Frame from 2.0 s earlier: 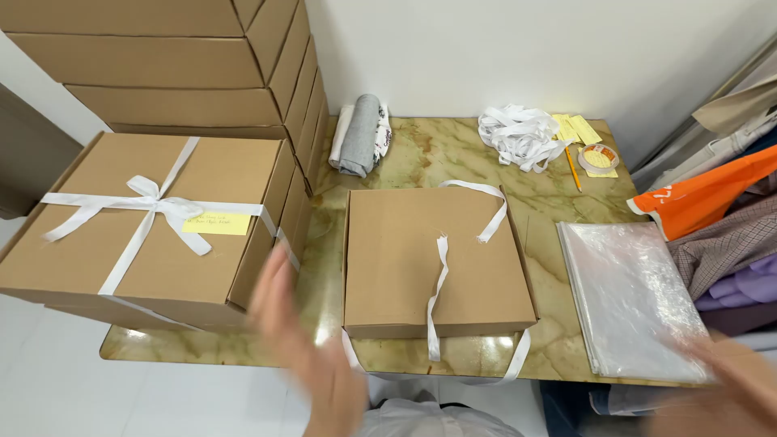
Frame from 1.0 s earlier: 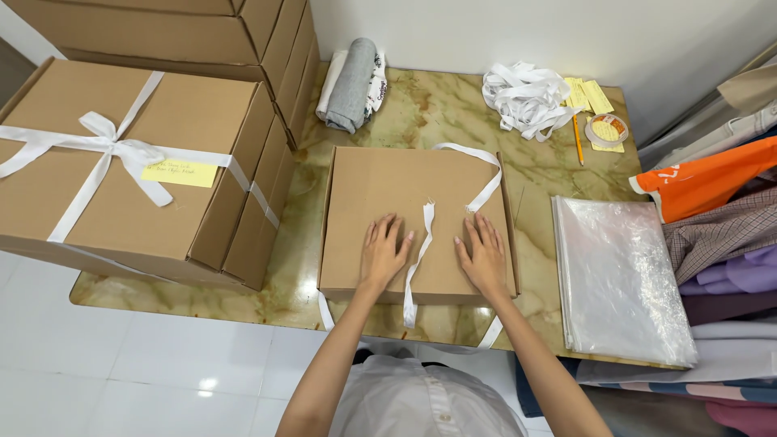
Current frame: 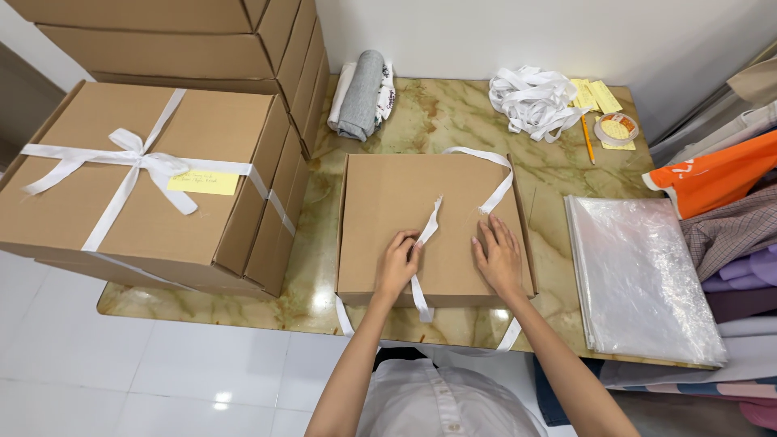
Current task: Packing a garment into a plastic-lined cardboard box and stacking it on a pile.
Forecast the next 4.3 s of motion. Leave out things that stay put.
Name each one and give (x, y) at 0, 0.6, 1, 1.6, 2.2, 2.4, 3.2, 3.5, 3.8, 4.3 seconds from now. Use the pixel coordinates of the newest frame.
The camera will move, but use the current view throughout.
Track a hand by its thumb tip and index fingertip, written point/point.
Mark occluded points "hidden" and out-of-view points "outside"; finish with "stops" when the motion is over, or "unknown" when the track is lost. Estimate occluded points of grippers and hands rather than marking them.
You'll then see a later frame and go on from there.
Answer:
long white ribbon: (420, 245) (411, 241) (411, 243) (410, 245) (408, 254) (418, 250) (427, 257) (421, 260) (423, 260) (470, 258)
left hand: (420, 244)/(417, 251) (413, 237)/(416, 242) (415, 238)/(411, 259) (413, 235)/(413, 243) (410, 228)/(417, 236) (391, 226)/(406, 233) (433, 277)/(425, 278) (431, 273)/(425, 277) (431, 251)/(429, 255) (484, 248)/(482, 252)
right hand: (473, 239)/(479, 223) (471, 240)/(478, 223) (471, 240)/(478, 224) (410, 264)/(410, 253) (402, 275)/(402, 274) (417, 255)/(411, 244) (434, 245)/(423, 234) (435, 247)/(428, 231) (431, 258)/(427, 255) (477, 251)/(465, 263)

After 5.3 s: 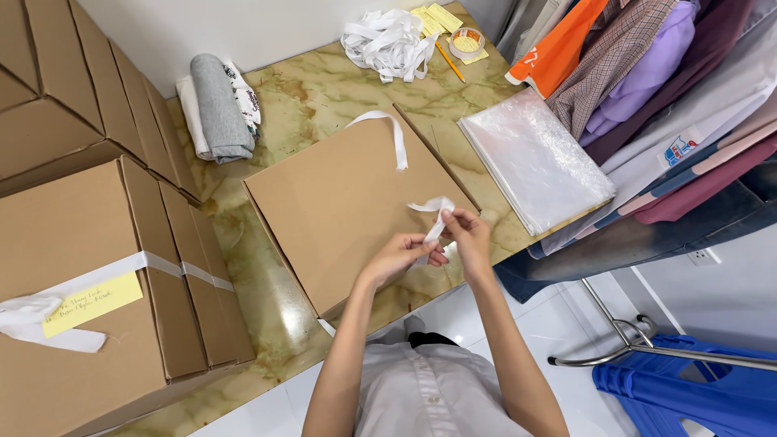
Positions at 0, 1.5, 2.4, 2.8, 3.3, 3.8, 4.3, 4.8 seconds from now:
long white ribbon: (438, 221) (487, 202) (505, 258) (469, 307) (416, 284) (448, 255) (372, 251) (359, 263)
left hand: (440, 241)/(445, 250) (454, 163)/(463, 163) (500, 292)/(499, 292) (483, 290)/(483, 290) (367, 271)/(371, 275) (455, 260)/(444, 264) (365, 238)/(374, 245) (347, 251)/(360, 260)
right hand: (442, 210)/(441, 212) (486, 206)/(476, 202) (562, 196)/(549, 194) (463, 340)/(452, 311) (446, 278)/(444, 283) (442, 223)/(439, 222) (391, 271)/(398, 260) (377, 253)/(377, 244)

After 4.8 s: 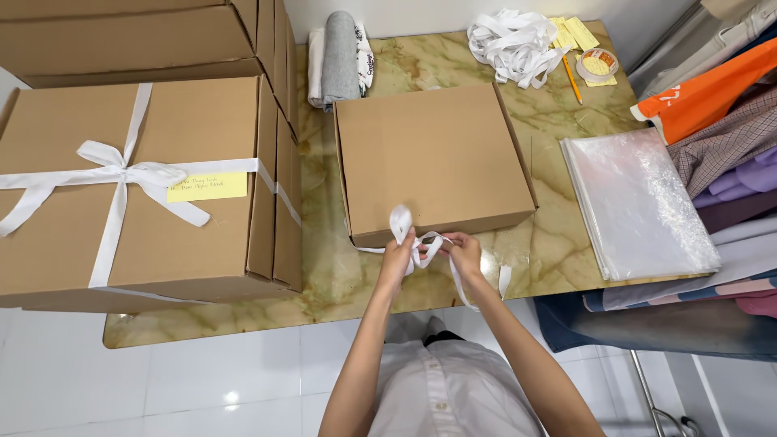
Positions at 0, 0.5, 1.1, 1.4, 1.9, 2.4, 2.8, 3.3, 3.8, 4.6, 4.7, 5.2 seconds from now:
long white ribbon: (419, 245) (437, 227) (475, 229) (468, 205) (561, 217) (537, 191) (546, 210) (538, 152) (555, 62) (533, 26) (531, 29) (524, 39)
left hand: (415, 229)/(423, 242) (434, 207)/(442, 209) (487, 200)/(484, 204) (461, 183)/(468, 190) (567, 216)/(563, 229) (551, 168)/(540, 181) (581, 188)/(564, 196) (564, 123)/(559, 128) (543, 62)/(532, 67) (526, 23)/(519, 20) (522, 41)/(517, 32) (519, 25)/(514, 25)
right hand: (439, 242)/(441, 234) (454, 240)/(445, 220) (458, 243)/(451, 216) (514, 199)/(503, 202) (592, 161)/(590, 132) (558, 229)/(596, 133) (534, 215)/(534, 150) (514, 154)/(520, 142) (578, 55)/(571, 53) (553, 13)/outside (548, 21)/outside (534, 58)/(529, 47)

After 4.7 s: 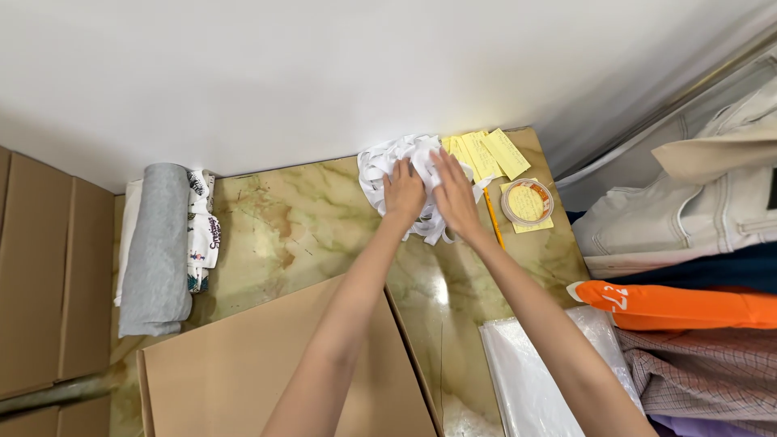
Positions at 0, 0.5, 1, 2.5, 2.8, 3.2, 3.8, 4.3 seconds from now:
brown cardboard mailer box: (289, 376) (289, 376) (289, 376) (309, 398) (302, 416) (297, 434) outside outside
left hand: (421, 182)/(416, 165) (406, 182)/(403, 178) (394, 158)/(372, 156) (252, 414)/(242, 382) outside outside outside outside
right hand: (441, 185)/(430, 152) (440, 201)/(435, 182) (481, 187)/(479, 172) (409, 392)/(408, 369) outside outside outside outside

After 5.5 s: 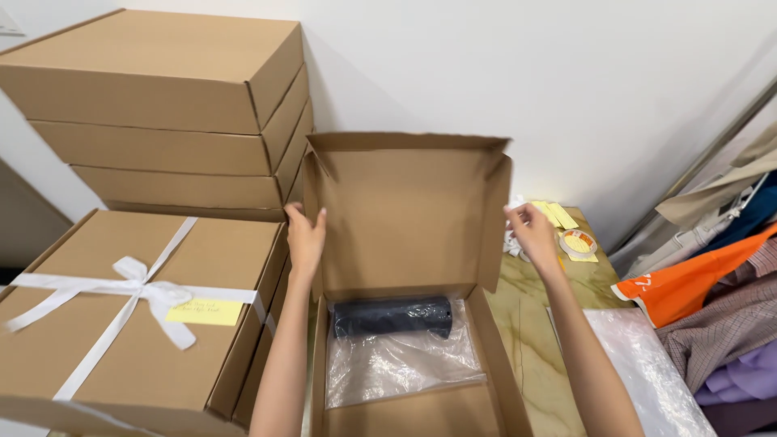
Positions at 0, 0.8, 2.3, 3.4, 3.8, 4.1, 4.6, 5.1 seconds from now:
clear plastic bag: (401, 352) (401, 352) (406, 341) (405, 341) (411, 341) (412, 342) (424, 338) (430, 346)
rolled black garment: (392, 318) (392, 318) (392, 318) (394, 357) (383, 355) (387, 356) stops
left hand: (322, 213)/(302, 208) (354, 293)/(347, 290) (361, 335)/(342, 332) (357, 315)/(369, 314) (408, 323)/(413, 323) (424, 322)/(430, 326) (407, 317)/(405, 320) (406, 341)/(407, 327)
right hand: (506, 209)/(507, 217) (475, 290)/(476, 292) (423, 360)/(407, 350) (430, 329)/(432, 313) (410, 342)/(414, 318) (429, 344)/(430, 322) (491, 325)/(482, 311) (495, 333)/(483, 320)

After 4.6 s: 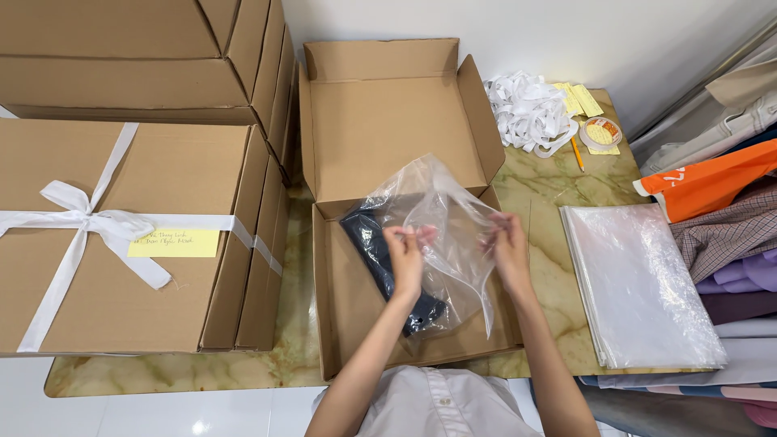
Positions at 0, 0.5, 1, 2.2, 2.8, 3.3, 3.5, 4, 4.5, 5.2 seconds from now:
clear plastic bag: (427, 249) (434, 254) (428, 256) (449, 262) (466, 280) (469, 261) (470, 260) (461, 252) (456, 248) (434, 230)
rolled black garment: (391, 269) (390, 271) (381, 271) (382, 268) (397, 265) (415, 248) (431, 240) (494, 224) (507, 223) (609, 228)
left hand: (408, 227)/(406, 229) (407, 250)/(408, 236) (408, 232)/(404, 222) (360, 250)/(358, 257) (382, 239)/(380, 254) (360, 228)/(367, 241) (353, 220)/(360, 234) (342, 220)/(348, 237) (336, 224)/(341, 240) (305, 215)/(310, 229)
right hand: (502, 231)/(492, 216) (503, 238)/(492, 226) (442, 261)/(440, 265) (363, 298)/(388, 257) (388, 243)/(388, 250) (427, 253)/(426, 224) (443, 229)/(450, 214) (532, 212)/(524, 205) (552, 197)/(535, 195) (650, 206)/(639, 193)

